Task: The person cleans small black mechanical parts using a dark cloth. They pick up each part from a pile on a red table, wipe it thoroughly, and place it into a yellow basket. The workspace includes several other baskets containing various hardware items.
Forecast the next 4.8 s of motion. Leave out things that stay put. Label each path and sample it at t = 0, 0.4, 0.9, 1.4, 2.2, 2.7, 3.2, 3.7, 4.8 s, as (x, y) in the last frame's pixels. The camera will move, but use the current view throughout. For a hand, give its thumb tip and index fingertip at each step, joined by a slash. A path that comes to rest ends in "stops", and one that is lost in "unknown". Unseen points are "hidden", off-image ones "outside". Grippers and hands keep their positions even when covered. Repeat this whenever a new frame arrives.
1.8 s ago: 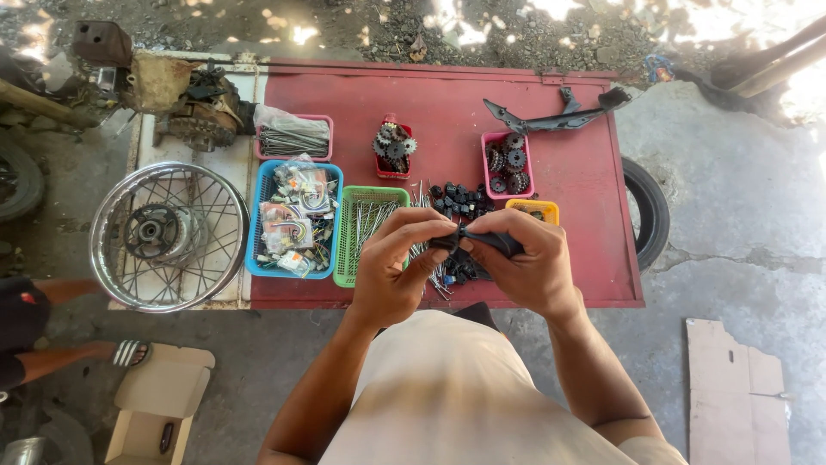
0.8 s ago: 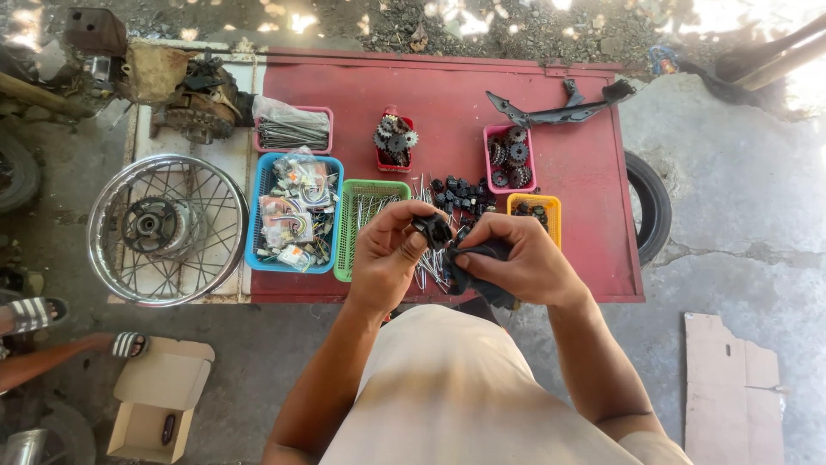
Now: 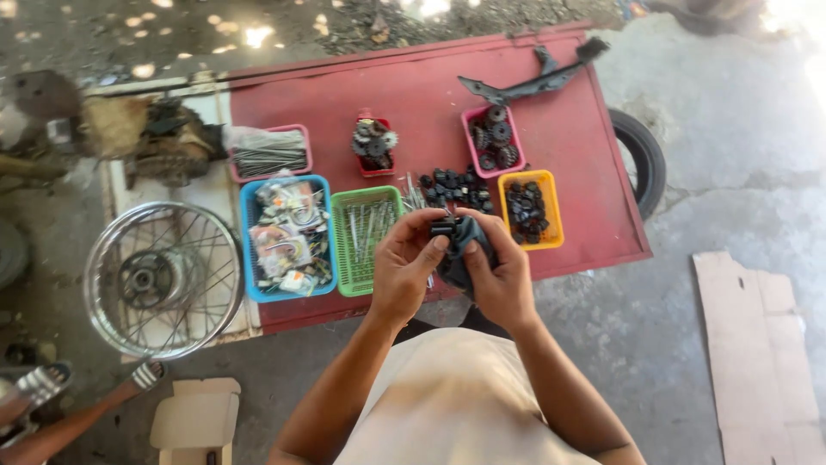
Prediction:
dark blue-grey cloth: (465, 249) (524, 233) (515, 228) (469, 224) (474, 186) (500, 205) (501, 214) (496, 211) (509, 215)
small black plastic part: (444, 229) (509, 221) hidden hidden hidden hidden hidden hidden hidden
small black plastic part: hidden hidden hidden hidden (450, 186) (466, 205) (466, 198) (459, 199) (474, 204)
left hand: (445, 242)/(441, 215) (512, 226)/(508, 214) (482, 223)/(477, 219) (439, 241)/(433, 234) (452, 193)/(445, 182) (465, 217)/(464, 198) (464, 217)/(459, 194) (457, 214)/(452, 194) (490, 223)/(467, 200)
right hand: (465, 242)/(454, 216) (531, 226)/(527, 218) (518, 219)/(519, 221) (476, 212)/(471, 218) (479, 175)/(477, 164) (513, 188)/(498, 182) (514, 224)/(515, 168) (514, 206)/(514, 164) (536, 209)/(501, 202)

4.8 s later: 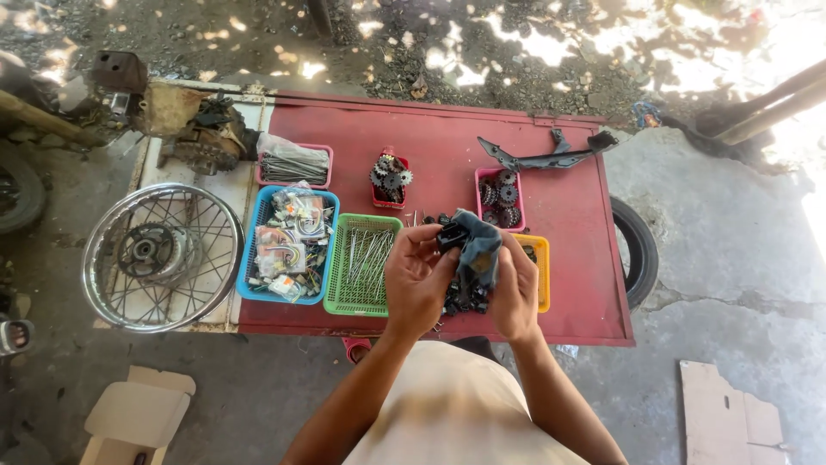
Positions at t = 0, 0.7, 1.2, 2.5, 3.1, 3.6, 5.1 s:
dark blue-grey cloth: (478, 248) (467, 254) (477, 256) (493, 268) (515, 260) (492, 262) (499, 248)
small black plastic part: (450, 235) (438, 225) (455, 233) (469, 241) stops
left hand: (462, 255)/(445, 231) (446, 239)/(438, 217) (466, 250)/(455, 236) (471, 250)/(468, 217) (468, 246)/(464, 216) (472, 243)/(468, 227) (476, 245)/(470, 223)
right hand: (501, 247)/(473, 236) (461, 267)/(460, 230) (478, 266)/(475, 222) (488, 280)/(486, 234) (512, 275)/(507, 227) (490, 275)/(488, 234) (493, 262)/(487, 223)

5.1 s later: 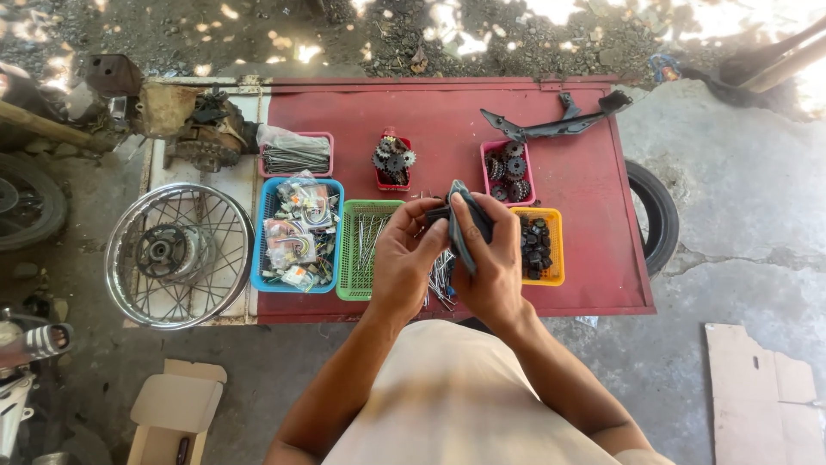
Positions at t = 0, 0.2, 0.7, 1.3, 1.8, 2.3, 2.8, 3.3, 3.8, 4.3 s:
dark blue-grey cloth: (465, 222) (457, 243) (460, 233) (444, 232) (446, 245) (465, 220) (446, 245) (451, 229) (459, 232) (434, 230)
small black plastic part: (438, 217) (426, 208) (440, 218) (427, 209) (427, 204) (435, 218) (412, 208) (430, 211) (428, 216) (413, 214)
left hand: (444, 222)/(439, 199) (416, 211)/(416, 195) (434, 223)/(434, 196) (422, 217)/(426, 198) (423, 212)/(423, 198) (444, 226)/(439, 211) (405, 209)/(409, 194) (427, 219)/(424, 203) (424, 223)/(424, 196) (415, 233)/(411, 195)
right hand: (461, 237)/(449, 197) (464, 256)/(445, 216) (460, 237)/(445, 199) (448, 247)/(442, 199) (448, 261)/(437, 215) (462, 235)/(444, 196) (454, 265)/(428, 223) (451, 245)/(440, 203) (466, 252)/(450, 205) (437, 250)/(421, 200)

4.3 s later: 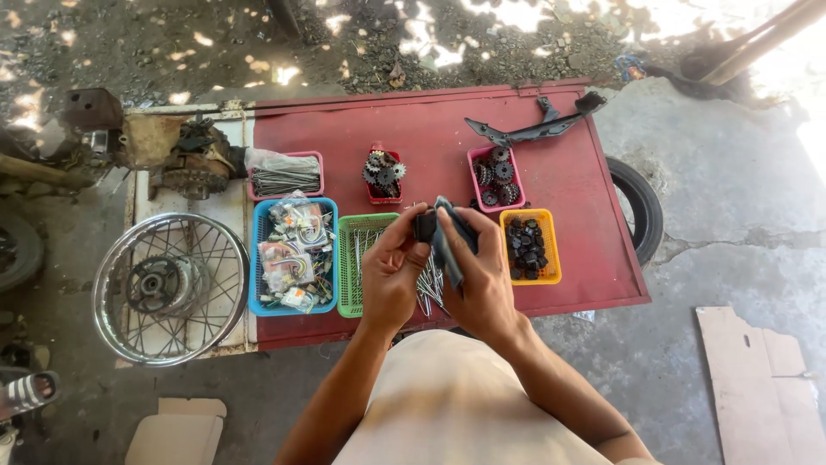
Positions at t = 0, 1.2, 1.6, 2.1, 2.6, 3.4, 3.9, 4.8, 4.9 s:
dark blue-grey cloth: (449, 240) (565, 231) (552, 245) (396, 269) (400, 262) (451, 250) (453, 206) (499, 253) (506, 255)
small black plastic part: (425, 226) (510, 220) (513, 250) (387, 279) (364, 281) stops
small black plastic part: hidden hidden hidden hidden hidden (409, 248) (435, 217) (466, 234) (471, 235)
left hand: (429, 245)/(422, 208) (528, 241)/(513, 208) (532, 258)/(517, 229) (389, 274)/(376, 269) (381, 267)/(373, 262) (413, 249)/(405, 245) (428, 221)/(433, 210) (465, 252)/(464, 219) (466, 244)/(468, 217)
right hand: (452, 260)/(435, 213) (547, 238)/(549, 224) (540, 255)/(540, 239) (394, 276)/(390, 268) (398, 262)/(399, 255) (447, 248)/(450, 239) (443, 211)/(444, 194) (485, 247)/(487, 230) (490, 250)/(492, 235)

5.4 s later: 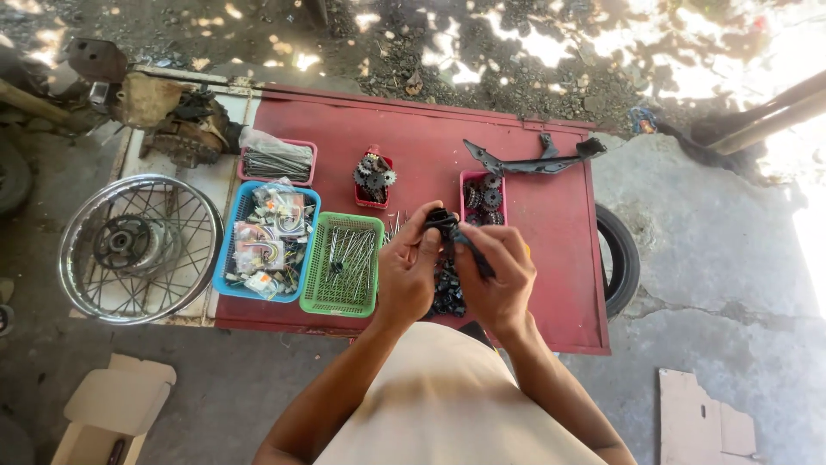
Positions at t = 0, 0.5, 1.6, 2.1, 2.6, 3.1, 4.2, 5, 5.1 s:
dark blue-grey cloth: (472, 249) (448, 245) (489, 257) (484, 257) (479, 275) (473, 270) (466, 260) (461, 251) (465, 241)
small black plastic part: (440, 221) (420, 224) (433, 231) (436, 243) (418, 239) (429, 247) (431, 247) (418, 238) (418, 240)
left hand: (435, 232)/(439, 204) (405, 226)/(422, 199) (438, 241)/(446, 214) (442, 255)/(446, 223) (416, 251)/(423, 227) (432, 258)/(438, 231) (439, 270)/(436, 221) (419, 255)/(419, 210) (421, 260)/(417, 211)
right hand: (458, 241)/(462, 228) (429, 235)/(434, 220) (468, 244)/(469, 235) (462, 244)/(459, 236) (452, 260)/(459, 253) (449, 255)/(454, 248) (444, 247)/(445, 237) (437, 245)/(439, 237) (440, 240)/(440, 234)

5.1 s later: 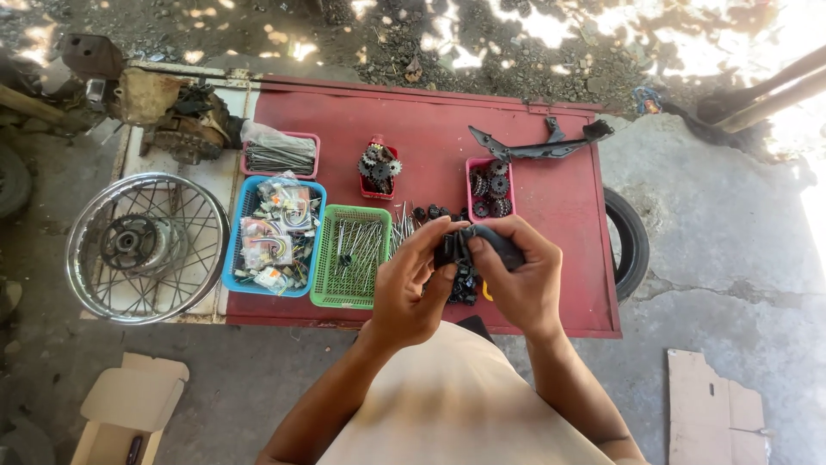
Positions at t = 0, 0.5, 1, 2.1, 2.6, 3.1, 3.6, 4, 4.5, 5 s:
dark blue-grey cloth: (496, 245) (481, 264) (491, 251) (466, 282) (419, 270) (351, 275) (355, 280) (372, 271) (424, 268) (506, 254)
small black plastic part: (449, 248) (438, 252) (450, 255) (417, 246) (375, 253) (317, 248) (313, 256) (327, 252) (383, 242) (464, 244)
left hand: (454, 268)/(446, 218) (442, 262)/(442, 221) (453, 266)/(458, 230) (421, 260)/(426, 220) (373, 270)/(382, 229) (310, 263)/(322, 225) (305, 269)/(321, 235) (321, 266)/(339, 235) (376, 254)/(390, 226) (466, 255)/(474, 219)
right hand: (470, 245)/(469, 239) (450, 264)/(454, 259) (468, 248)/(471, 244) (438, 280)/(438, 274) (396, 258)/(402, 249) (329, 266)/(324, 252) (328, 274)/(332, 269) (343, 269)/(350, 263) (388, 267)/(400, 257) (478, 254)/(480, 251)

